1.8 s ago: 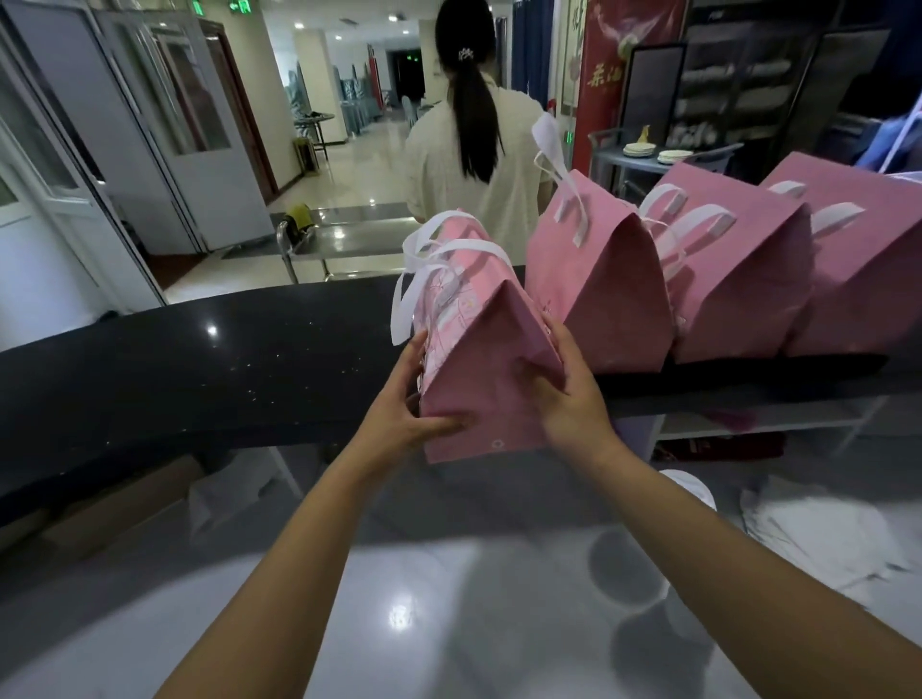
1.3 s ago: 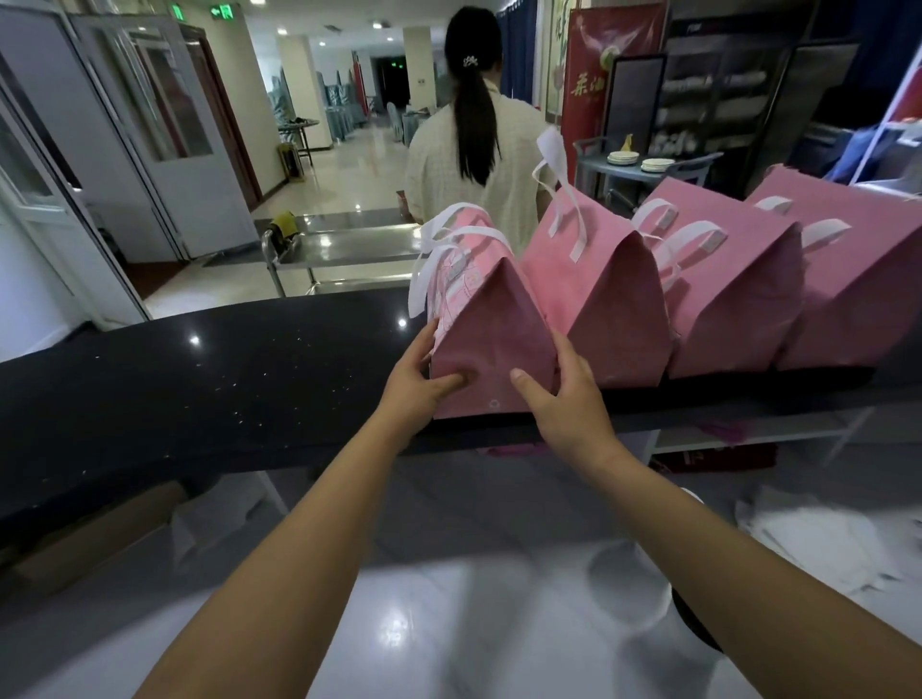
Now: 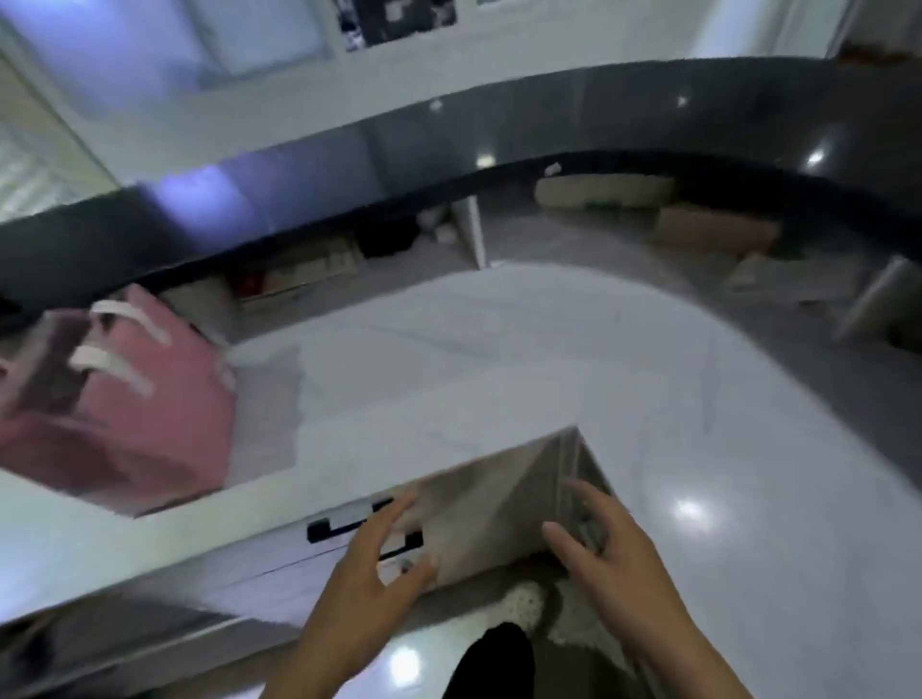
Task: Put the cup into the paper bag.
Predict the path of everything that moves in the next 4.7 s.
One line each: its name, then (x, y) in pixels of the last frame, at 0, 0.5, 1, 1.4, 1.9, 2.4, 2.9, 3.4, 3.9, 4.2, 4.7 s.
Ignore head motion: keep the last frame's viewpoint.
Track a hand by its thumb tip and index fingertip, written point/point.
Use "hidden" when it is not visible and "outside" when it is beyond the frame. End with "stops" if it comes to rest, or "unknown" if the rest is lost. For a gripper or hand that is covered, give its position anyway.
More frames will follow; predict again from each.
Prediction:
pink paper bag with white handles: (122, 404) (122, 404) (120, 409) (186, 393) (409, 402) (810, 554) outside (919, 589) outside outside outside
left hand: (430, 554)/(413, 495) (69, 512)/(34, 476) outside (7, 379)/(27, 348) (285, 372)/(296, 341) (734, 548)/(801, 521) outside outside outside outside (901, 464)/outside
right hand: (538, 523)/(549, 475) (260, 508)/(266, 461) (22, 403)/(72, 352) (135, 396)/(159, 364) (420, 431)/(423, 406) outside outside outside outside outside outside

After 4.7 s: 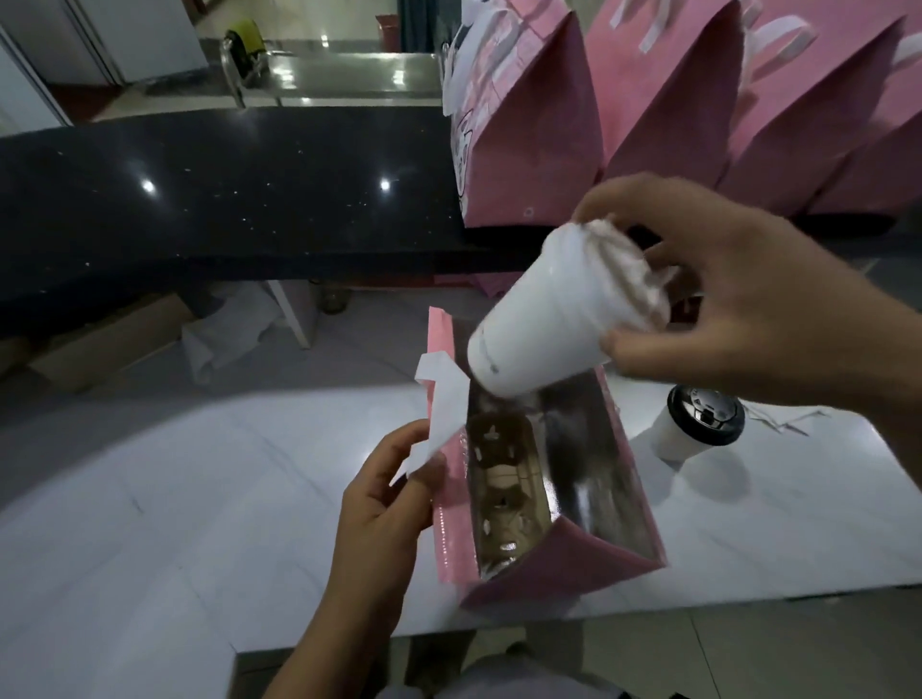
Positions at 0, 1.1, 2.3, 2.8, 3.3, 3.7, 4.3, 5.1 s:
pink paper bag with white handles: (536, 476) (539, 479) (532, 483) (521, 469) (502, 470) (512, 462) (526, 450) (533, 444)
white cup with white lid: (565, 310) (501, 435) (509, 442) (518, 435) stops
white cup with black lid: (697, 422) (697, 422) (697, 422) (700, 423) (699, 423) (742, 321) (553, 508) (514, 532)
left hand: (434, 447)/(444, 421) (425, 464)/(429, 428) (426, 469)/(430, 432) (437, 477)/(444, 429) (539, 542)/(472, 411) unknown
right hand: (604, 352)/(568, 233) (499, 458)/(486, 393) (502, 452)/(474, 400) (695, 428)/(700, 365) (694, 439)/(688, 392) (739, 375)/(742, 273) (571, 536)/(494, 468) (538, 542)/(483, 484)

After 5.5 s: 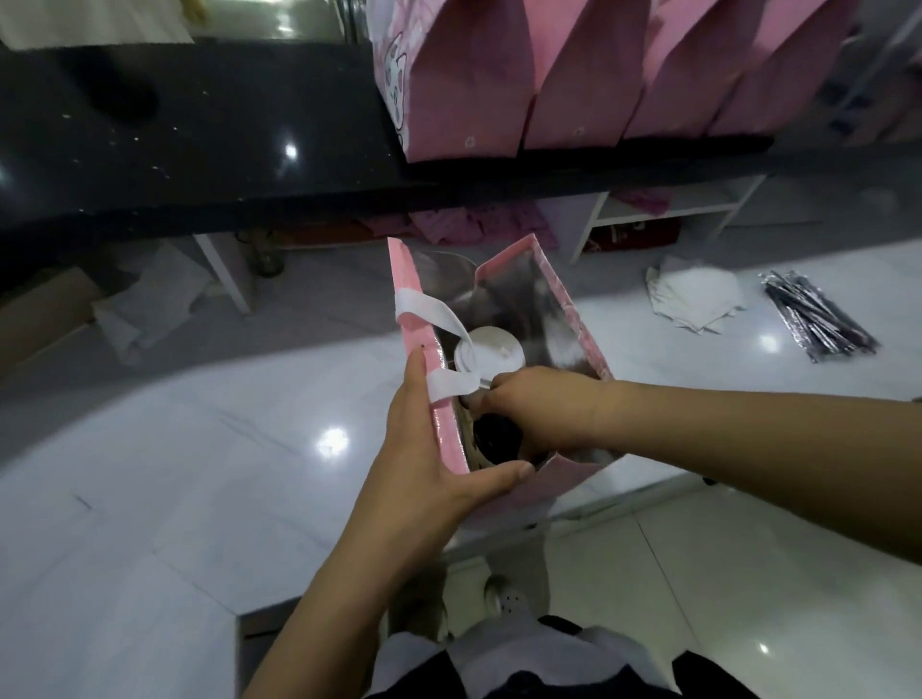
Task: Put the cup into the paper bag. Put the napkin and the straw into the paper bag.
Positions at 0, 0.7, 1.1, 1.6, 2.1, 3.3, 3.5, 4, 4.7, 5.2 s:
pink paper bag with white handles: (501, 368) (482, 397) stops
white cup with black lid: (497, 437) (551, 424) hidden hidden hidden hidden hidden hidden hidden hidden
pair of wrapped black straws: hidden hidden hidden hidden hidden (800, 319) (807, 307) (866, 290) (881, 299) (861, 296)
left hand: (535, 471)/(440, 329) (570, 437)/(492, 297) outside (907, 547)/(883, 453) (853, 355)/(824, 325) (826, 353)/(805, 341) (831, 343)/(816, 330) (844, 322)/(844, 309) (881, 314)/(871, 308) (848, 304)/(844, 299)
right hand: (516, 453)/(467, 418) (708, 431)/(706, 368) outside outside outside outside/(906, 312) outside/(918, 301) outside/(912, 301) (885, 279)/(882, 289) (865, 281)/(853, 293)

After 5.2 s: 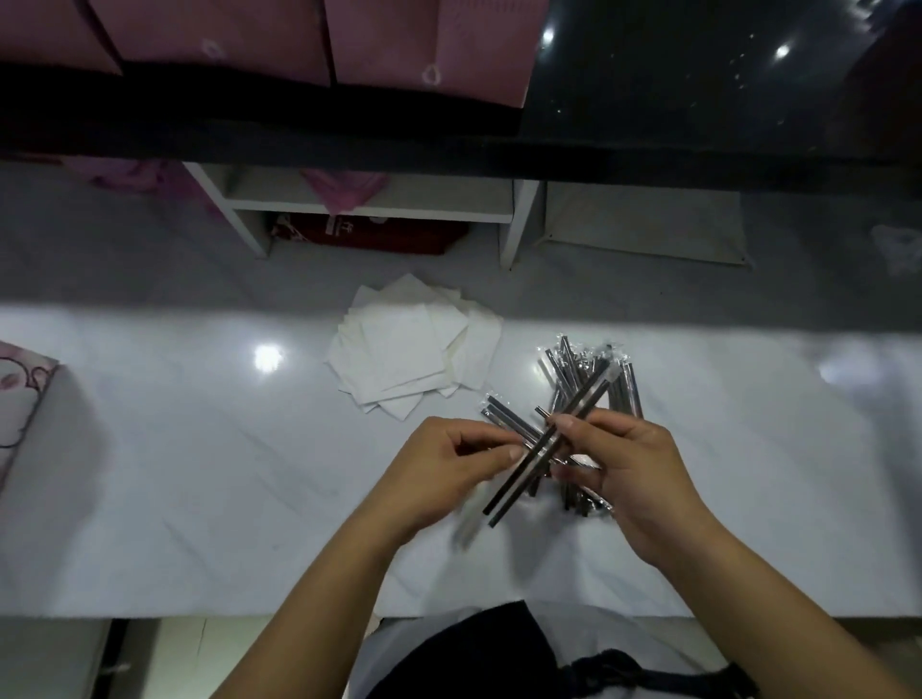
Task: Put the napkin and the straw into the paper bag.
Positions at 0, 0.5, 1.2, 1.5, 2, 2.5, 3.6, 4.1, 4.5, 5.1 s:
pair of wrapped black straws: (547, 444) (561, 448) (582, 457) (598, 462) (606, 464) (614, 469) (669, 510) (696, 499) (673, 496) (612, 573)
white paper napkin: (403, 343) (416, 337) (419, 323) (428, 339) (429, 329) (423, 332) (665, 512) (695, 527) (668, 504) (621, 581)
left hand: (517, 452)/(526, 438) (405, 336)/(388, 304) (399, 306)/(392, 291) (433, 325)/(419, 305) (438, 332)/(436, 335) (413, 334)/(418, 323) (636, 511)/(639, 503) (684, 519)/(690, 506) (643, 509)/(663, 483) (598, 571)/(677, 526)
right hand: (556, 422)/(549, 431) (563, 437)/(562, 446) (578, 453)/(578, 451) (597, 462)/(593, 459) (604, 466)/(601, 468) (610, 469)/(612, 473) (702, 489)/(659, 474) (725, 469)/(681, 455) (699, 467)/(689, 429) (645, 561)/(628, 526)

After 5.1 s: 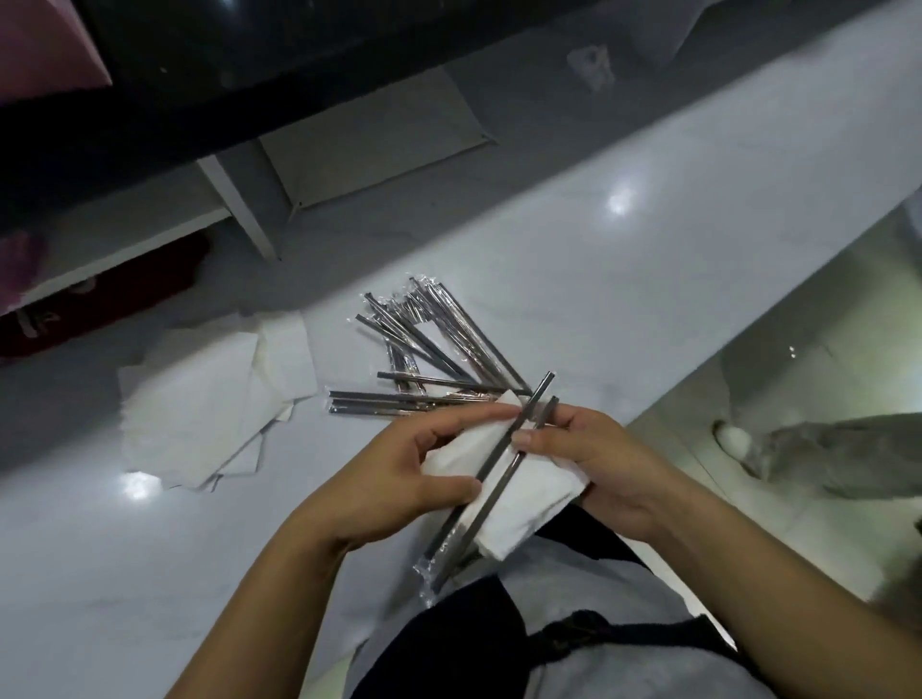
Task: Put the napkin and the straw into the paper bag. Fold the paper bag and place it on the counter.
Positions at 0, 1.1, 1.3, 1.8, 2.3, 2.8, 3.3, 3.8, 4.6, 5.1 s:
pair of wrapped black straws: (493, 476) (637, 294) (619, 304) (523, 414) outside hidden hidden outside hidden hidden
white paper napkin: (507, 476) (560, 351) (573, 376) (488, 512) outside hidden hidden outside hidden hidden
left hand: (480, 483)/(515, 404) (547, 415)/(550, 368) (601, 413)/(558, 397) (496, 557)/(500, 556) outside unknown
right hand: (512, 447)/(495, 425) (612, 334)/(608, 312) (600, 335)/(592, 328) (536, 437)/(490, 407) outside unknown

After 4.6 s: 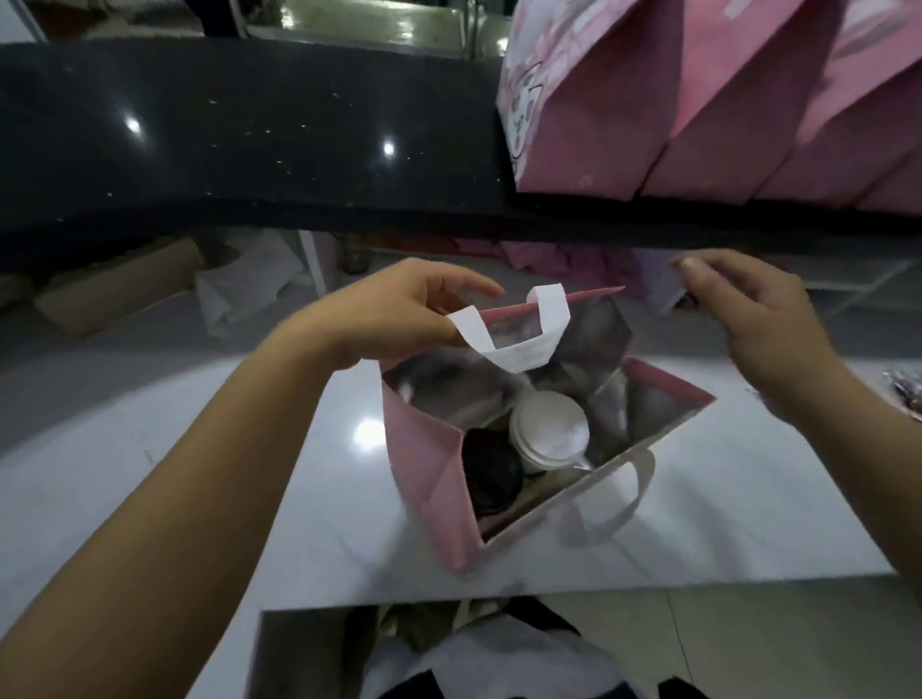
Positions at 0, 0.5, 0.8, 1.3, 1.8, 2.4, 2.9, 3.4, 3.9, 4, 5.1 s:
pink paper bag with white handles: (526, 425) (551, 428) (561, 427) (565, 420) (560, 434) (577, 457) (581, 457) (567, 447) (581, 466) (589, 469) (609, 502)
left hand: (482, 343)/(509, 302) (463, 419)/(402, 270) (531, 578)/(432, 438) (495, 485)/(466, 404) (458, 423)/(453, 400) (474, 449)/(525, 372) (487, 443)/(497, 338) (446, 405)/(464, 391) (461, 473)/(494, 437) (485, 491)/(495, 444) (551, 482)/(563, 460)
right hand: (674, 264)/(656, 267) (717, 439)/(641, 365) (650, 469)/(616, 376) (665, 422)/(621, 374) (613, 366)/(618, 349) (623, 373)/(623, 359) (631, 371)/(652, 348) (619, 360)/(626, 353) (659, 403)/(639, 399) (672, 410)/(648, 403) (651, 465)/(620, 472)

